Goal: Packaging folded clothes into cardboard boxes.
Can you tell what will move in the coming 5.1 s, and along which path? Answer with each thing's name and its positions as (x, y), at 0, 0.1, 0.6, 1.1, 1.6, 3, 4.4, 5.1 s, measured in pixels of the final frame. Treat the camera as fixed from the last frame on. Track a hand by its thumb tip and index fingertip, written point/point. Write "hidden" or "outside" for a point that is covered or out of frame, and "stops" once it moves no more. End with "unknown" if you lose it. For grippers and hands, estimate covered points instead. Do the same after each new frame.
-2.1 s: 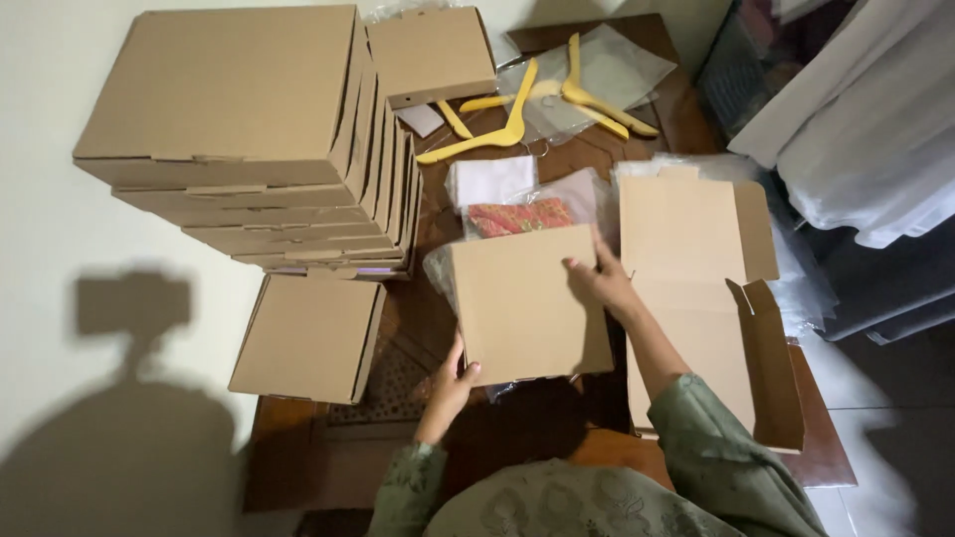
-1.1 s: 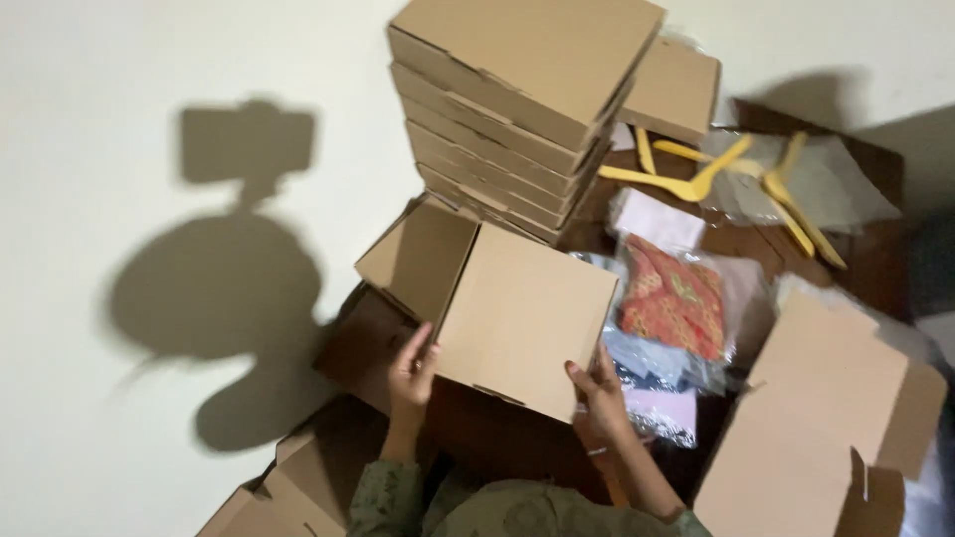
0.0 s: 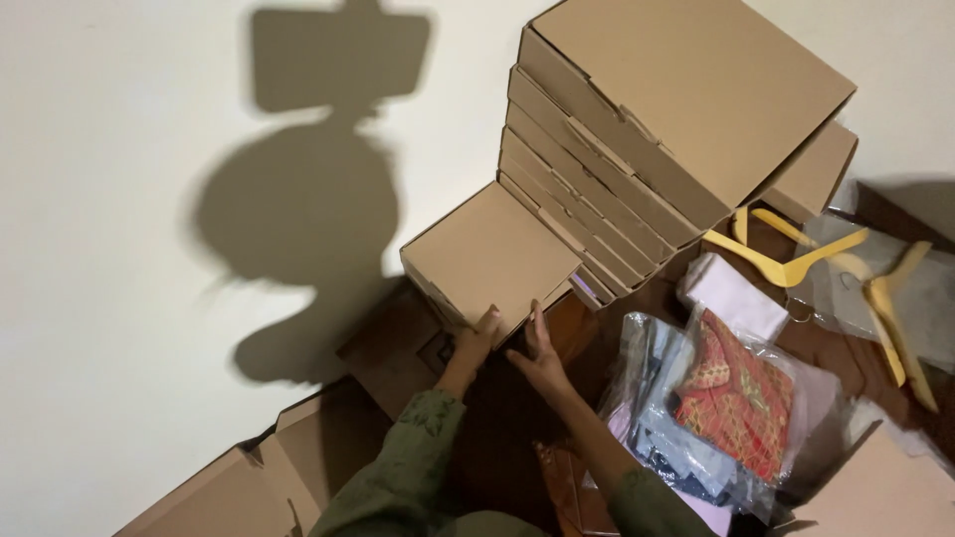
red patterned garment in plastic bag: (736, 395) (736, 395) (736, 395) (736, 395) (736, 395) (755, 391) outside outside
left hand: (498, 310)/(495, 311) (497, 306)/(483, 308) (498, 306)/(429, 283) (511, 339)/(461, 308) (513, 335)/(470, 304) (693, 397)/(668, 367) outside/(721, 509) outside
right hand: (511, 355)/(539, 301) (511, 355)/(539, 301) (540, 488)/(539, 455) (570, 504)/(570, 473) (559, 502)/(553, 475) outside outside outside

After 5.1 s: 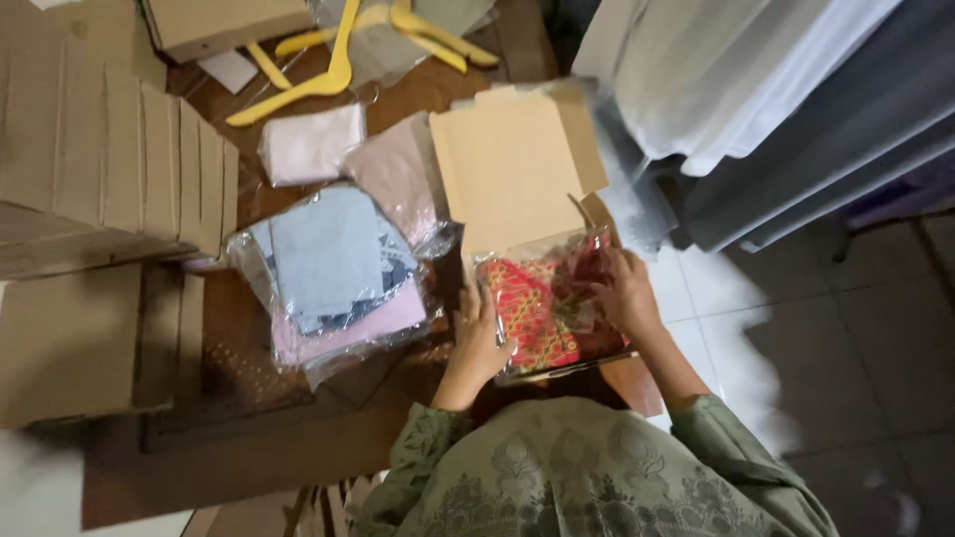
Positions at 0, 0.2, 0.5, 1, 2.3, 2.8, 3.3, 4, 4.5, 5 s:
brown cardboard mailer box: (530, 239) (530, 239) (530, 239) (533, 228) (531, 241) (542, 282) (543, 262) (556, 284) (574, 306) (560, 302)
red patterned garment in plastic bag: (549, 310) (548, 299) (540, 291) (542, 290) (542, 290) (542, 290) (542, 290) hidden hidden hidden
left hand: (514, 340)/(482, 282) (519, 362)/(489, 290) (492, 339)/(482, 288) (490, 255)/(467, 224) (458, 247)/(464, 235) (467, 267)/(473, 265) (470, 232)/(464, 211) (507, 308)/(503, 271) (511, 351)/(482, 293) (493, 352)/(479, 310)
right hand: (594, 286)/(611, 247) (579, 340)/(578, 273) (567, 352)/(561, 294) (578, 214)/(589, 197) (619, 236)/(608, 239) (605, 237)/(592, 227) (595, 213)/(595, 182) (635, 326)/(619, 273) (631, 357)/(627, 290) (587, 368)/(592, 322)

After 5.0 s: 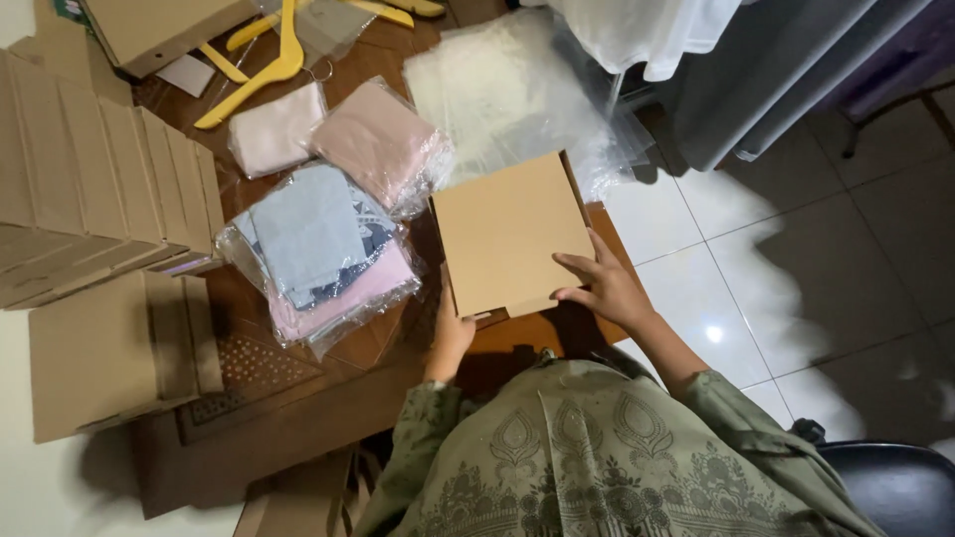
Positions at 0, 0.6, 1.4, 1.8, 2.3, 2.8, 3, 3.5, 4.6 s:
brown cardboard mailer box: (515, 236) (508, 228) (504, 231) (506, 239) (508, 247) (517, 244) (528, 230) (456, 268) (118, 349)
left hand: (470, 303)/(449, 263) (465, 308)/(445, 272) (464, 309)/(447, 278) (468, 304)/(448, 278) (475, 311)/(449, 266) (479, 311)/(455, 251) (484, 303)/(447, 235) (360, 310)/(300, 269) (135, 434)/(77, 453)
right hand: (556, 301)/(558, 256) (553, 283)/(563, 248) (555, 285)/(566, 251) (560, 244)/(573, 197) (515, 195)/(540, 144) (569, 246)/(576, 209) (589, 242)/(595, 199) (515, 284)/(517, 239) (172, 431)/(129, 383)

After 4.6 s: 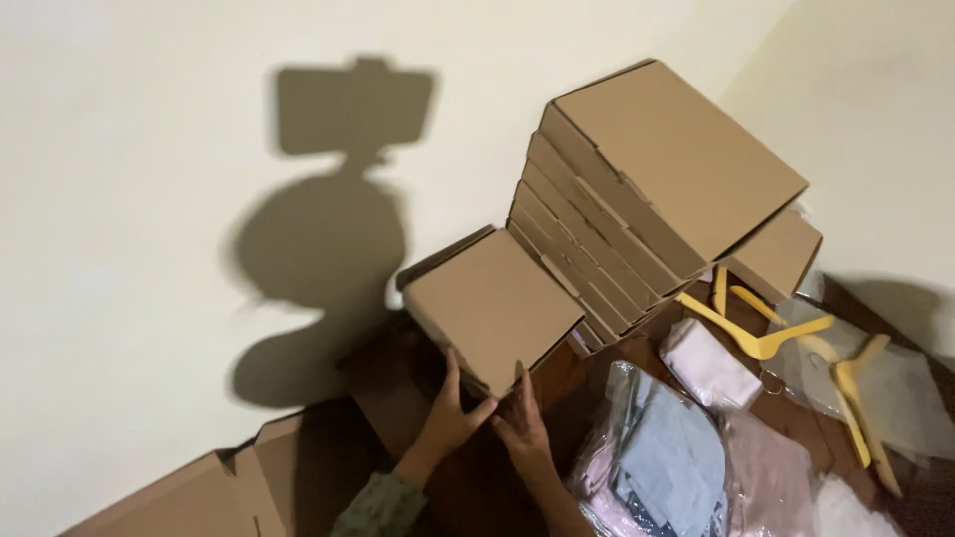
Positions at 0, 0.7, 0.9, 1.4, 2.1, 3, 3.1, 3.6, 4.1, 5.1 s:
brown cardboard mailer box: (494, 310) (507, 285) (636, 415) stops
brown cardboard mailer box: hidden hidden hidden hidden outside outside outside (333, 525) outside (365, 526)
left hand: (493, 398)/(450, 348) (504, 365)/(458, 318) (531, 375)/(471, 323) outside/(653, 490) outside outside outside outside outside outside
right hand: (496, 421)/(525, 370) (520, 478)/(526, 437) (547, 532)/(551, 495) outside outside outside outside outside outside outside

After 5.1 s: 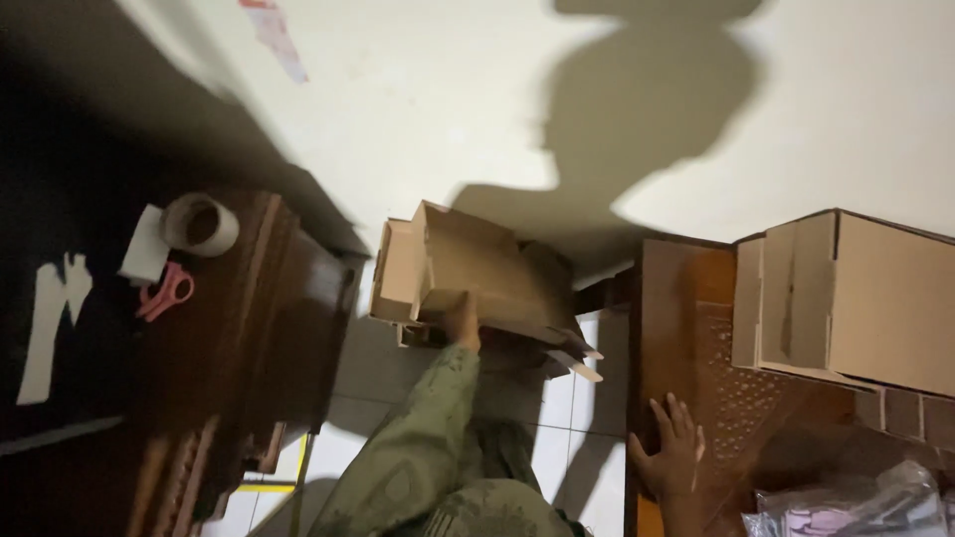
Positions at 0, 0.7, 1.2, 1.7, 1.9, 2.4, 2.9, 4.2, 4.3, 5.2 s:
light blue garment in plastic bag: (888, 519) (888, 519) (888, 519) (888, 519) (888, 519) (888, 519) (888, 519) (901, 446) (927, 464) outside
brown cardboard mailer box: (495, 280) (482, 297) (630, 376) outside outside outside outside outside stops
open brown cardboard mailer box: (545, 355) (492, 202) (627, 247) outside outside outside outside outside stops
left hand: (470, 289)/(464, 289) (383, 362)/(396, 353) (461, 437)/(491, 435) outside outside outside (748, 481)/(770, 448) (803, 404)/(818, 379) (826, 419)/(846, 392) outside
right hand: (630, 437)/(653, 398) (633, 420)/(662, 381) outside/(723, 516) outside outside outside outside (834, 483)/(880, 485) (840, 499)/(892, 502) outside

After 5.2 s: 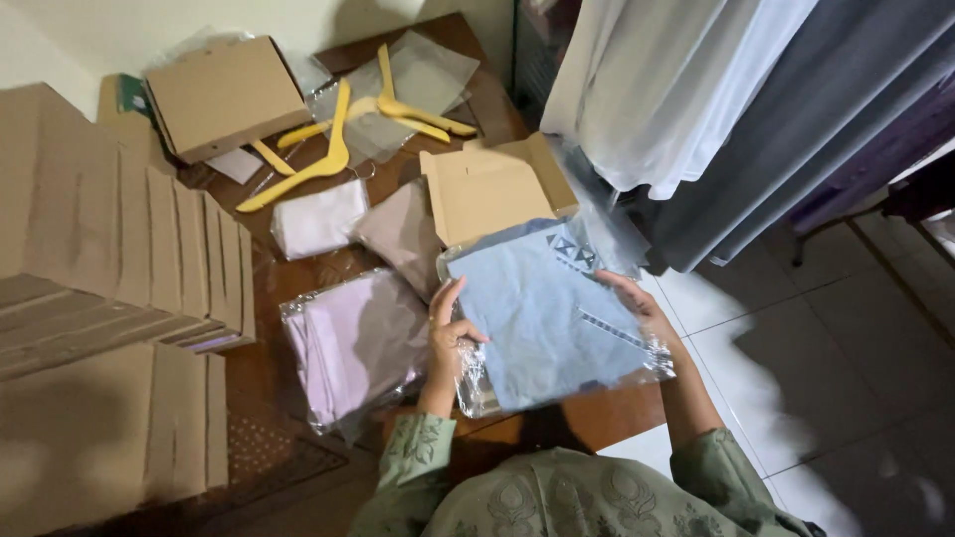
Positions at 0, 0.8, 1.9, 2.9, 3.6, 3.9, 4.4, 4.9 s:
light blue garment in plastic bag: (549, 318) (528, 314) (519, 313) (526, 310) stops
brown cardboard mailer box: (507, 221) (507, 221) (507, 221) (517, 265) (516, 258) (528, 307) stops
left hand: (478, 320)/(477, 341) (490, 326)/(484, 299) (508, 391)/(498, 320) (447, 260)/(437, 253) (434, 249)/(431, 240) (452, 283)/(443, 264) (471, 288)/(446, 260) (469, 286)/(448, 268)
right hand: (605, 309)/(598, 271) (566, 357)/(564, 322) (573, 351)/(556, 330) (564, 229)/(577, 228) (577, 227)/(575, 224) (595, 264)/(588, 262) (601, 260)/(592, 257) (589, 239)/(584, 229)

